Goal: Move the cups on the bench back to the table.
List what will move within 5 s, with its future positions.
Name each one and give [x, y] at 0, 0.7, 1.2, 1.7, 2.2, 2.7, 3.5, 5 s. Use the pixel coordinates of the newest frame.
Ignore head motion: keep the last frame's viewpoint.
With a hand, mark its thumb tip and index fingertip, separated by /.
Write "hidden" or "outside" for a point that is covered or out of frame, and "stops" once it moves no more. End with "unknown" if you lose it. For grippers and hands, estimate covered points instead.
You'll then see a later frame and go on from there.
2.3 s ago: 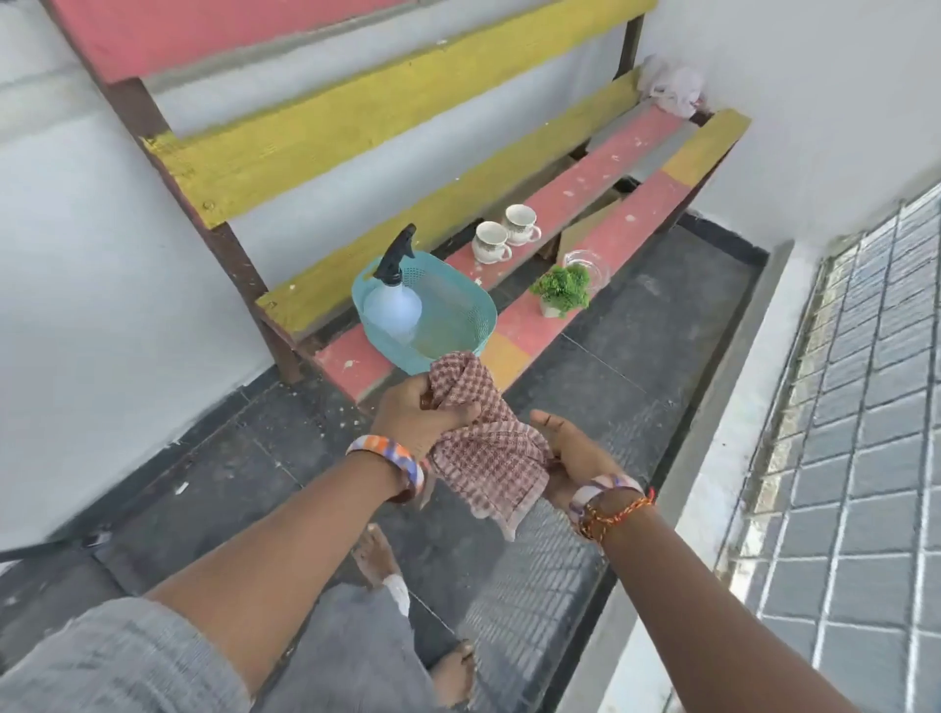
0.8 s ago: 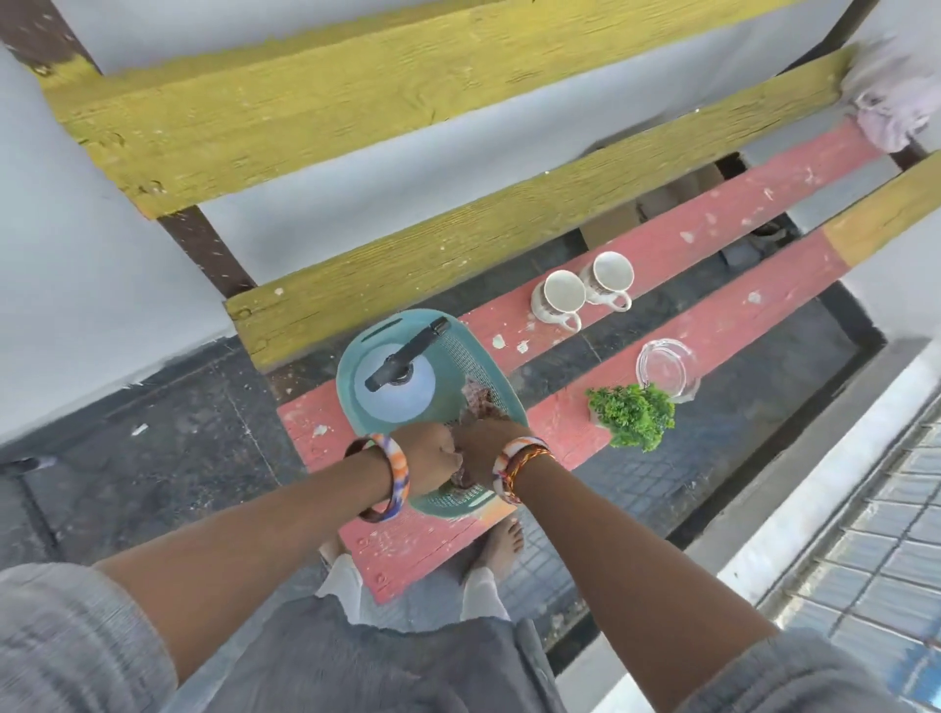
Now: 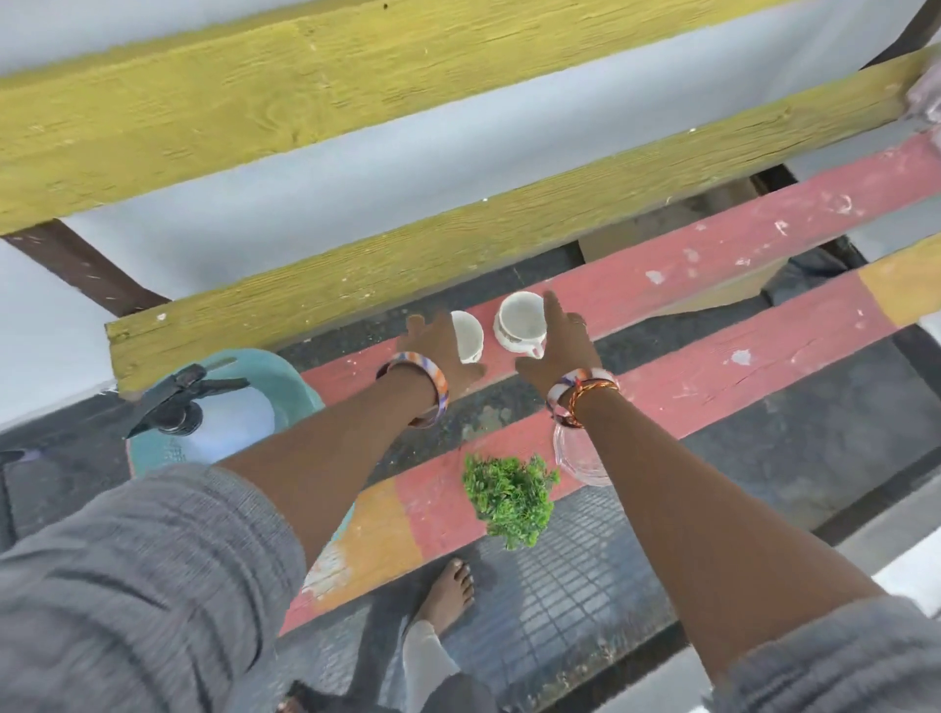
white ceramic cup: [463, 337] [471, 337] [121, 352] hidden hidden hidden hidden hidden
white ceramic cup: [522, 323] [524, 322] [349, 311] outside outside outside hidden hidden
left hand: [483, 370]/[445, 321] [467, 359]/[456, 315] outside/[52, 354] unknown
right hand: [522, 357]/[544, 287] [527, 325]/[536, 318] [335, 287]/[350, 339] unknown

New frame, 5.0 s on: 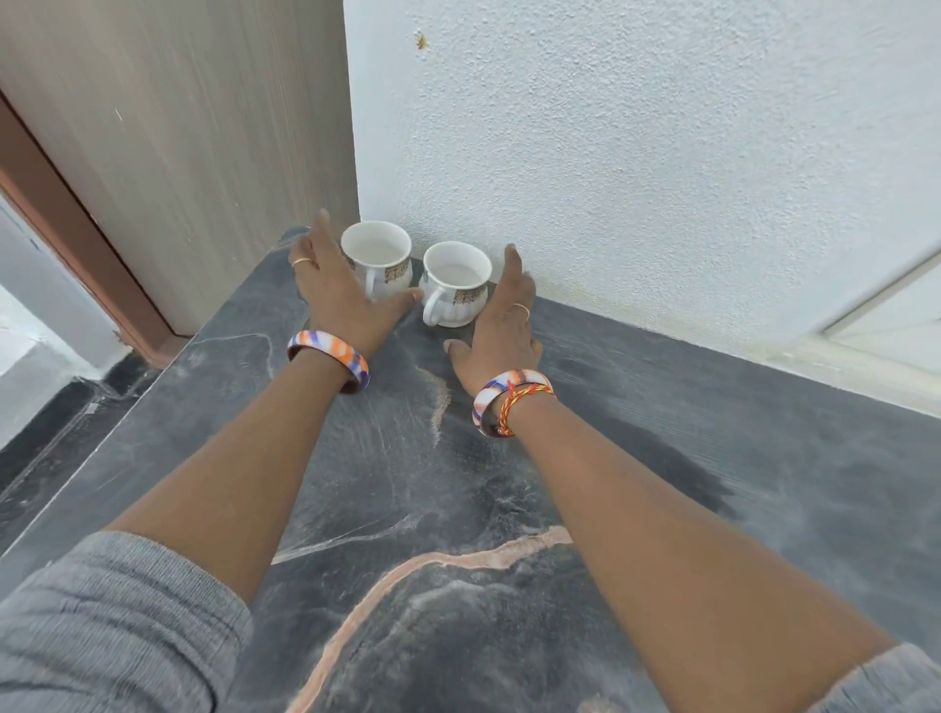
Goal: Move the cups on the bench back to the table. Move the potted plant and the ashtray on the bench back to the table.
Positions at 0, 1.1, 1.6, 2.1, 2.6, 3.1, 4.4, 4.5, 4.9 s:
left hand: [422, 287]/[325, 214] outside outside outside outside outside outside outside outside
right hand: [452, 345]/[508, 247] outside outside outside outside unknown

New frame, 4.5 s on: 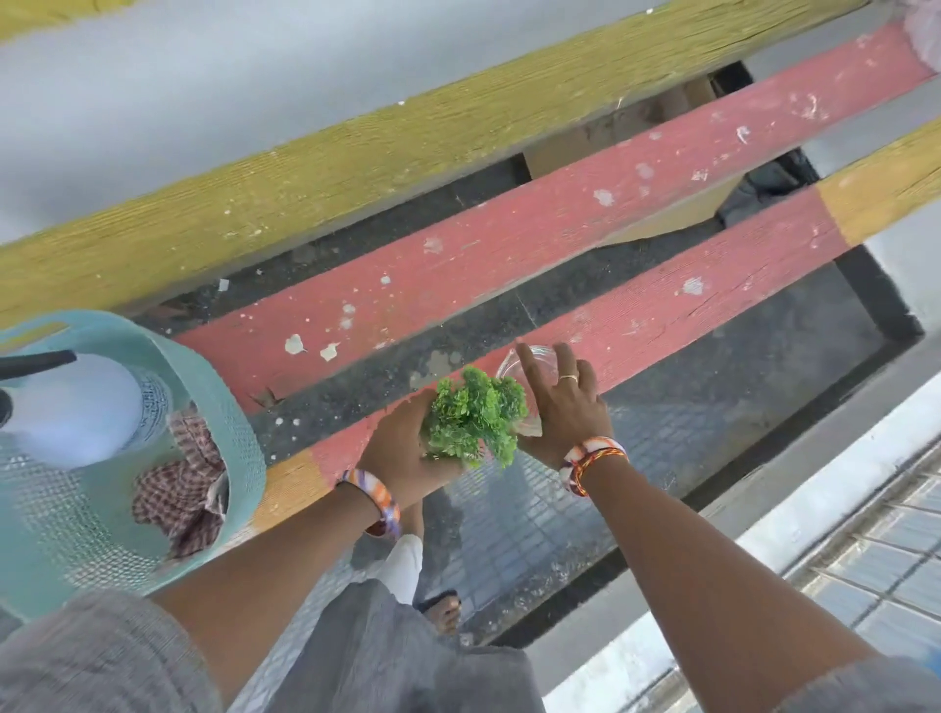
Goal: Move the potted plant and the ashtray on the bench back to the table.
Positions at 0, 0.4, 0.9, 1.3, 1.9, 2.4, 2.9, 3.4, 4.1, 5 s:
small green plant in white pot: [475, 419] [444, 438] [69, 609] hidden hidden hidden hidden hidden hidden hidden
clear glass ashtray: [529, 382] [510, 418] [400, 584] outside hidden hidden hidden hidden hidden hidden
left hand: [472, 458]/[464, 403] [450, 503]/[416, 414] outside unknown
right hand: [507, 428]/[523, 334] [509, 486]/[507, 374] [437, 669]/[372, 501] outside unknown

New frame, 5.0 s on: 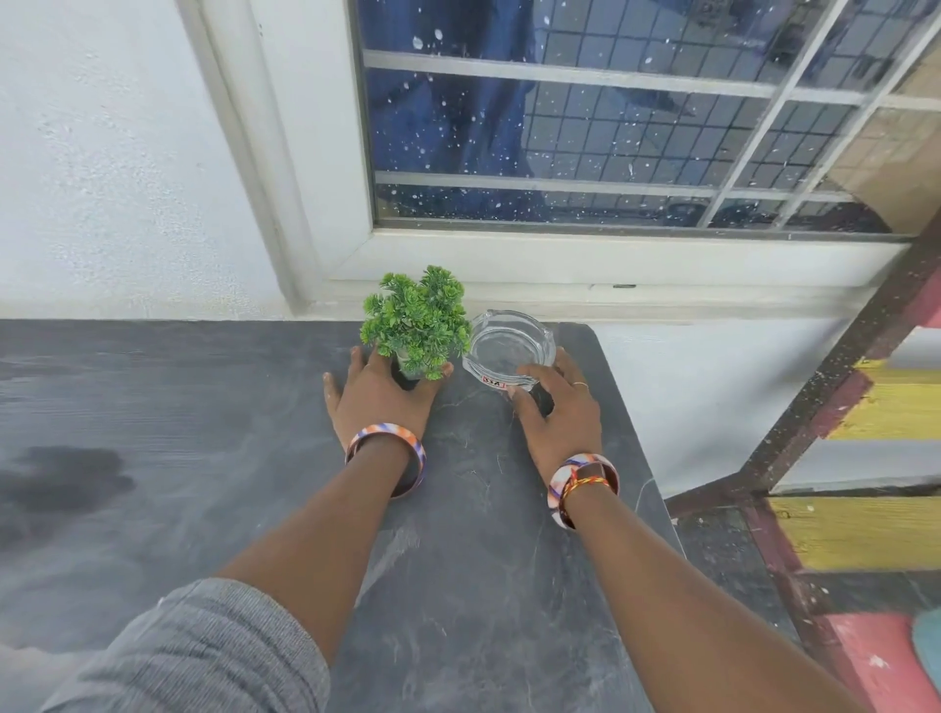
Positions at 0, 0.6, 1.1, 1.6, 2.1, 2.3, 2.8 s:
left hand: [445, 362]/[399, 357] [447, 361]/[398, 355] [438, 376]/[394, 352] [451, 387]/[422, 359] [446, 355]/[391, 338] [441, 350]/[400, 338] [450, 353]/[412, 346]
right hand: [517, 388]/[513, 363] [513, 372]/[517, 346] [521, 374]/[558, 328] [526, 407]/[542, 384] [527, 403]/[535, 396] stops

